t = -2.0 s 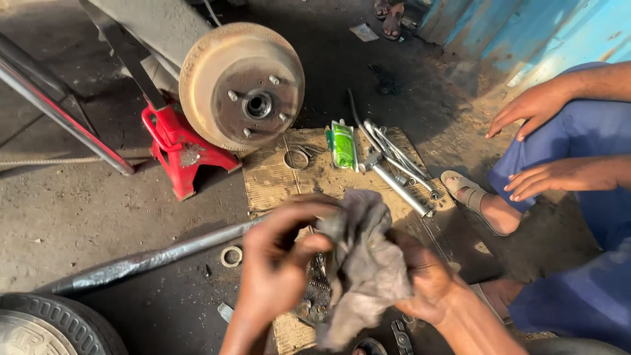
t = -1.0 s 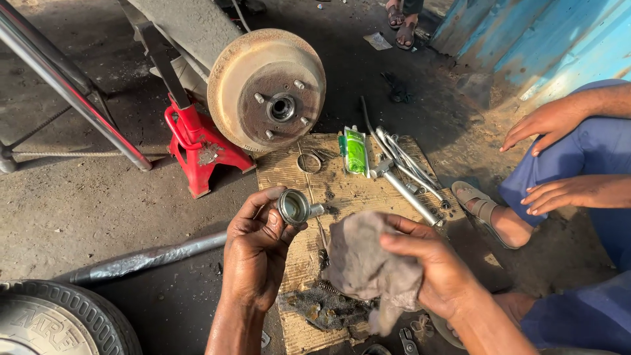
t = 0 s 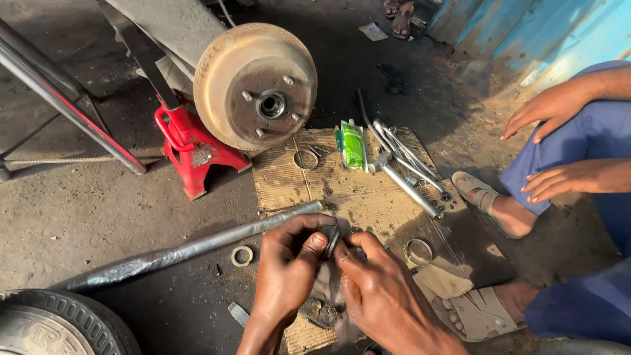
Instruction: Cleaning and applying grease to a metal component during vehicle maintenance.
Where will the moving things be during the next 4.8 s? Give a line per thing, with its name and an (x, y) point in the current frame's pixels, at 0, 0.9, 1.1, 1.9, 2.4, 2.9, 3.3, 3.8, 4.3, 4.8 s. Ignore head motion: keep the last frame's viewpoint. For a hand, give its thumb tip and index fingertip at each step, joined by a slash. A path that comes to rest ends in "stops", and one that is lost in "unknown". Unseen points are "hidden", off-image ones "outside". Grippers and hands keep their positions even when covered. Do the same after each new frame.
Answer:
grey cloth rag: (340, 291) (344, 305) (333, 298) (338, 293) (331, 273) (331, 315) (323, 303) (326, 265) (354, 289) (375, 255)
round metal grease cap: (330, 240) (329, 246) (314, 232) (323, 236) (328, 248) (335, 252) (323, 271) (308, 257) (310, 230) (304, 222)
left hand: (324, 237)/(334, 224) (322, 246)/(332, 235) (310, 244)/(311, 222) (312, 237)/(319, 218) (320, 236)/(331, 234) (325, 251)/(334, 239) (329, 240)/(316, 281) (311, 231)/(321, 255) (304, 229)/(315, 231) (294, 222)/(305, 208)
right hand: (348, 273)/(336, 246) (344, 267)/(333, 256) (371, 252)/(347, 238) (342, 257)/(323, 244) (356, 275)/(332, 252) (347, 275)/(330, 260) (360, 292)/(323, 279) (351, 278)/(319, 266) (365, 247)/(353, 241) (399, 230)/(394, 207)

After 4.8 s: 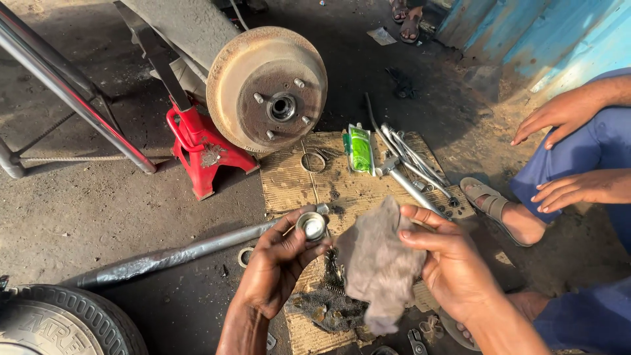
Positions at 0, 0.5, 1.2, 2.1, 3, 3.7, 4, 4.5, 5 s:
grey cloth rag: (383, 261) (375, 235) (368, 226) (406, 244) (347, 234) (350, 236) (332, 223) (345, 225) (341, 216)
round metal grease cap: (312, 227) (309, 249) (345, 269) (344, 260) hidden (345, 246) (346, 247) (347, 249) (351, 239)
left hand: (302, 227)/(313, 213) (296, 214)/(324, 230) (333, 234)/(369, 245) (316, 220)/(345, 242) (345, 242)/(359, 234) (337, 234)/(344, 237) (327, 221)/(339, 214) (340, 238)/(347, 236) (346, 240)/(343, 220)
right hand: (407, 237)/(401, 214) (379, 249)/(393, 197) (388, 219)/(396, 213) (421, 212)/(433, 194) (352, 231)/(354, 213) (368, 237)/(358, 221) (342, 243)/(339, 219) (374, 226)/(362, 213) (362, 232)/(357, 219)

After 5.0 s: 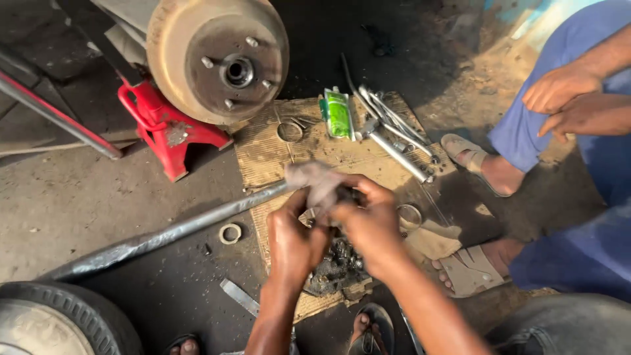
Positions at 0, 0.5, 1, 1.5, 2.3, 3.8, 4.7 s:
grey cloth rag: (317, 185) (340, 195) (322, 202) (325, 225) (315, 205) (350, 203) (330, 213)
round metal grease cap: (329, 210) (333, 199) hidden hidden hidden (305, 224) (294, 219)
left hand: (325, 210)/(321, 190) (331, 212)/(330, 189) (321, 215)/(316, 187) (322, 224)/(323, 207) (328, 220)/(327, 207) (284, 193)/(324, 188) (330, 216)/(356, 207)
right hand: (341, 201)/(335, 188) (360, 204)/(351, 194) (341, 207)/(334, 184) (332, 199)/(328, 196) (328, 232)/(320, 216) (359, 191)/(359, 192) (344, 189)/(354, 198)

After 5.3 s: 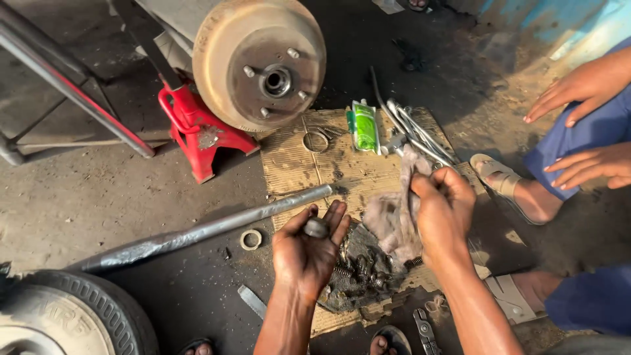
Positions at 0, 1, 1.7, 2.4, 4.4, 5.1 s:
grey cloth rag: (396, 212) (336, 217) (360, 288) (353, 286) (332, 212) (458, 127)
round metal grease cap: (317, 228) (330, 222) (346, 221) (346, 229) hidden hidden
left hand: (303, 209)/(321, 208) (322, 208)/(342, 202) (336, 199)/(349, 207) (334, 213)/(347, 222) (139, 235)/(136, 244) (442, 253)/(433, 248)
right hand: (418, 178)/(425, 191) (347, 233)/(341, 216) (363, 248)/(353, 231) (365, 253)/(352, 229) (346, 216)/(338, 211) (461, 124)/(460, 111)

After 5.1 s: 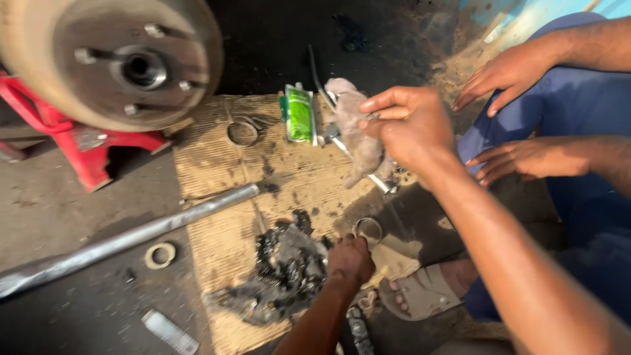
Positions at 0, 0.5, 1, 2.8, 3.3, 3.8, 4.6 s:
grey cloth rag: (355, 133) (335, 128) (282, 169) outside stops
thin metal ring: (368, 231) (366, 228) (237, 207) (43, 264) (50, 263) (81, 260) (161, 249)
flat metal blade: (170, 332) (170, 332) (170, 332) (165, 335) hidden hidden (232, 226)
left hand: (368, 254)/(360, 248) (381, 242)/(379, 233) (239, 225)/(244, 225) (47, 272)/(62, 264) (54, 268)/(71, 260) (84, 268)/(98, 260) (197, 258)/(198, 239)
right hand: (363, 126)/(362, 110) (346, 128)/(343, 112) (306, 133)/(294, 111) (179, 351)/(198, 336) unknown

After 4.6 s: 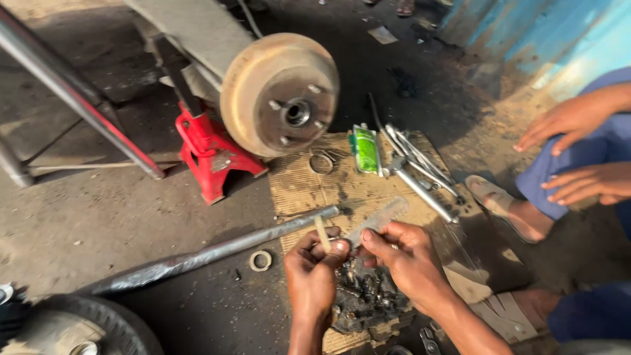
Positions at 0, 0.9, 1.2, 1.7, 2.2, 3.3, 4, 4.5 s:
thin metal ring: (322, 235) (357, 255) (355, 256) (357, 256) (355, 254) (359, 243) (357, 265) (357, 275)
flat metal blade: (377, 222) (386, 215) (386, 217) (385, 222) (384, 215) (387, 207) (380, 213) (371, 231)
left hand: (347, 245)/(341, 232) (360, 267)/(367, 268) (355, 265)/(368, 261) (357, 264)/(369, 259) (356, 264)/(370, 258) (361, 252)/(373, 252) (340, 234)/(366, 248) (344, 248)/(357, 266)
right hand: (366, 236)/(361, 241) (367, 242)/(363, 239) (367, 243)/(363, 241) (367, 250)/(361, 247) (364, 242)/(361, 240) (366, 236)/(363, 234) (364, 243)/(373, 251) (363, 264)/(363, 263)

